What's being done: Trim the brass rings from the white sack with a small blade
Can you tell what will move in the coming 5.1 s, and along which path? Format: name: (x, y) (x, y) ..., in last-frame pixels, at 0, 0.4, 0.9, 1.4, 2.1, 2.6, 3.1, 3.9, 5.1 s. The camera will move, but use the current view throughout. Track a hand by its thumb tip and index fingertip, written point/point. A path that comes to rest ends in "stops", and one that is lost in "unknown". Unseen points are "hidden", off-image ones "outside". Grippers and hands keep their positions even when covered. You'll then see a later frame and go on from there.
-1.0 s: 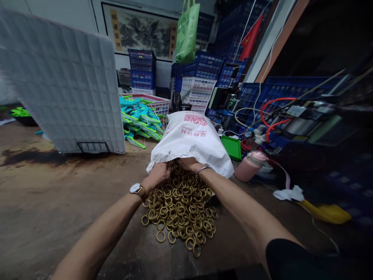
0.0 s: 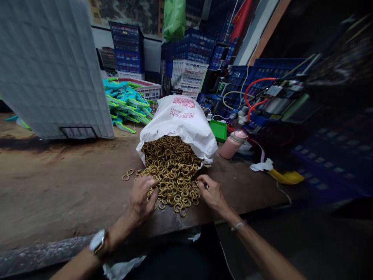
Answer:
small dark blade: (206, 186) (199, 198) (195, 194) (187, 201) (181, 208) (174, 216) (187, 205) (199, 191) (181, 204)
brass ring: hidden hidden hidden (178, 200) (172, 213) (169, 213) (178, 227) hidden hidden
left hand: (156, 189)/(160, 182) (187, 225)/(191, 218) (181, 207)/(184, 206) (178, 201)/(180, 205) (173, 213)/(172, 221) (170, 214)/(168, 220) (176, 225)/(178, 235) (181, 211)/(180, 216) (173, 206)/(173, 214)
right hand: (199, 182)/(195, 181) (195, 196)/(195, 192) (195, 195)/(193, 193) (181, 198)/(179, 200) (173, 203)/(173, 211) (179, 220)/(170, 218) (192, 209)/(185, 205) (201, 194)/(199, 190) (173, 200)/(176, 210)

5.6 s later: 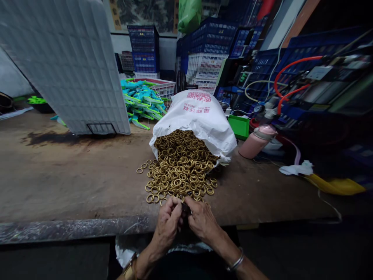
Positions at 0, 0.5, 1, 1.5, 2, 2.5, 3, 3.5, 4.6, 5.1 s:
small dark blade: (186, 210) (187, 210) (214, 192) (216, 191) (199, 192) (196, 193) (187, 206) (221, 206) (191, 200) (190, 205)
left hand: (183, 203)/(182, 209) (183, 210)/(183, 219) (181, 204)/(183, 207) (187, 204)/(186, 210) (185, 205)/(188, 206) (181, 199)/(181, 207) (183, 201)/(181, 209) (175, 202)/(178, 209) (181, 205)/(181, 209) (180, 207)/(179, 215)
right hand: (194, 216)/(184, 211) (195, 211)/(186, 205) (213, 192)/(213, 190) (212, 189)/(212, 191) (186, 195)/(186, 199) (186, 192)/(184, 199) (193, 211)/(184, 207) (216, 202)/(214, 203) (182, 198)/(183, 209) (181, 200)/(181, 207)

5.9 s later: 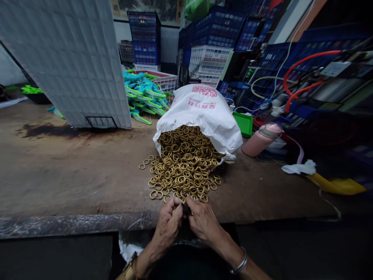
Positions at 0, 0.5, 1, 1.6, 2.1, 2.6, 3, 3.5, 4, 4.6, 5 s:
small dark blade: (186, 209) (186, 208) (188, 210) (198, 206) (185, 209) (202, 195) (197, 196) (194, 199) (185, 208) (188, 188) (181, 183)
small bunch of brass rings: hidden hidden hidden (159, 223) (161, 225) hidden hidden hidden hidden (167, 228) (163, 219)
brass ring: hidden hidden hidden hidden hidden (186, 197) (184, 202) (182, 204) (179, 202) hidden hidden
left hand: (184, 204)/(183, 211) (183, 204)/(183, 211) (183, 208)/(182, 216) (163, 202)/(166, 212) (166, 203)/(166, 208) (182, 199)/(181, 197) (184, 203)/(186, 208) (181, 202)/(180, 210) (181, 202)/(179, 209) (174, 203)/(177, 212) (169, 200)/(172, 200)
right hand: (194, 216)/(185, 211) (196, 213)/(187, 208) (193, 215)/(186, 212) (198, 207)/(194, 206) (196, 215)/(186, 201) (191, 195)/(194, 202) (187, 195)/(189, 204) (187, 195)/(188, 204) (194, 215)/(184, 207) (195, 194)/(187, 185) (188, 186)/(183, 179)

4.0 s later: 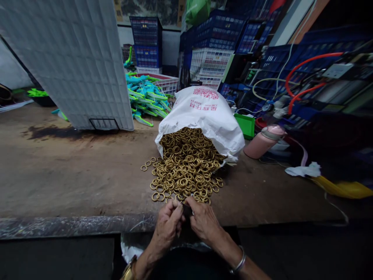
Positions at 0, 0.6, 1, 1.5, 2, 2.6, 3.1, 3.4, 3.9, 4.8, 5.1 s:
small dark blade: (187, 210) (190, 190) (183, 185) (187, 193) (189, 196) (183, 204) (187, 195) (179, 203) (170, 208) (182, 195) (182, 188)
small bunch of brass rings: hidden (170, 231) (165, 221) hidden hidden hidden (161, 222) (144, 229) (143, 228) (158, 209) (160, 201)
brass ring: hidden hidden hidden (178, 194) (178, 199) (179, 202) (174, 211) hidden hidden hidden hidden
left hand: (183, 205)/(181, 211) (177, 205)/(179, 214) (171, 202)/(174, 202) (173, 193)/(174, 194) (179, 198)/(178, 205) (178, 199)/(176, 207) (172, 209)/(172, 215) (148, 206)/(150, 216) (146, 208)/(148, 212) (170, 198)/(169, 207) (169, 190)/(169, 197)
right hand: (197, 217)/(186, 209) (197, 196)/(189, 187) (190, 188)/(185, 181) (185, 194)/(182, 191) (179, 193)/(182, 202) (190, 208)/(182, 205) (196, 200)/(188, 196) (186, 206)/(178, 200) (182, 210)/(172, 203) (171, 198)/(176, 203) (171, 188)/(173, 195)

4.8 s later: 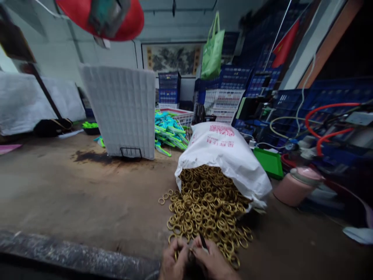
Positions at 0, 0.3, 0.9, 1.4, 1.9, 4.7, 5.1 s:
small dark blade: (203, 241) (202, 232) (201, 229) (193, 243) (191, 246) (160, 205) (181, 240)
small bunch of brass rings: (177, 254) (178, 244) hidden hidden hidden hidden hidden
left hand: (189, 242)/(187, 254) (189, 231)/(188, 241) (188, 233)/(189, 243) (189, 232)/(187, 243) (186, 235)/(184, 247) (153, 225)/(158, 229) (174, 243)/(174, 252)
right hand: (191, 243)/(195, 251) (190, 230)/(192, 239) (191, 227)/(193, 237) (204, 253)/(192, 245) (199, 247)/(191, 243) (163, 211)/(160, 205) (177, 240)/(173, 241)

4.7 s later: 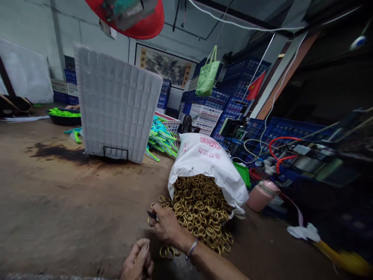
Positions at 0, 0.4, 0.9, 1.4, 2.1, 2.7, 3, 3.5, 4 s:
small dark blade: (152, 215) (180, 254) outside (207, 265) (207, 269) (214, 261) (213, 265) (209, 273) outside
brass ring: hidden (170, 259) outside (195, 274) (197, 274) (203, 278) (201, 273) (199, 271) hidden
left hand: (148, 240)/(150, 243) (174, 259)/(171, 269) outside (197, 272)/outside (200, 269)/outside (204, 273)/(199, 272) (205, 277)/outside (202, 273)/(197, 279) outside
right hand: (156, 223)/(151, 216) (176, 254)/(171, 257) outside (197, 260)/(196, 277) (196, 262)/(204, 279) (203, 264)/(200, 269) (203, 265)/(201, 276) (205, 271)/(199, 274) outside

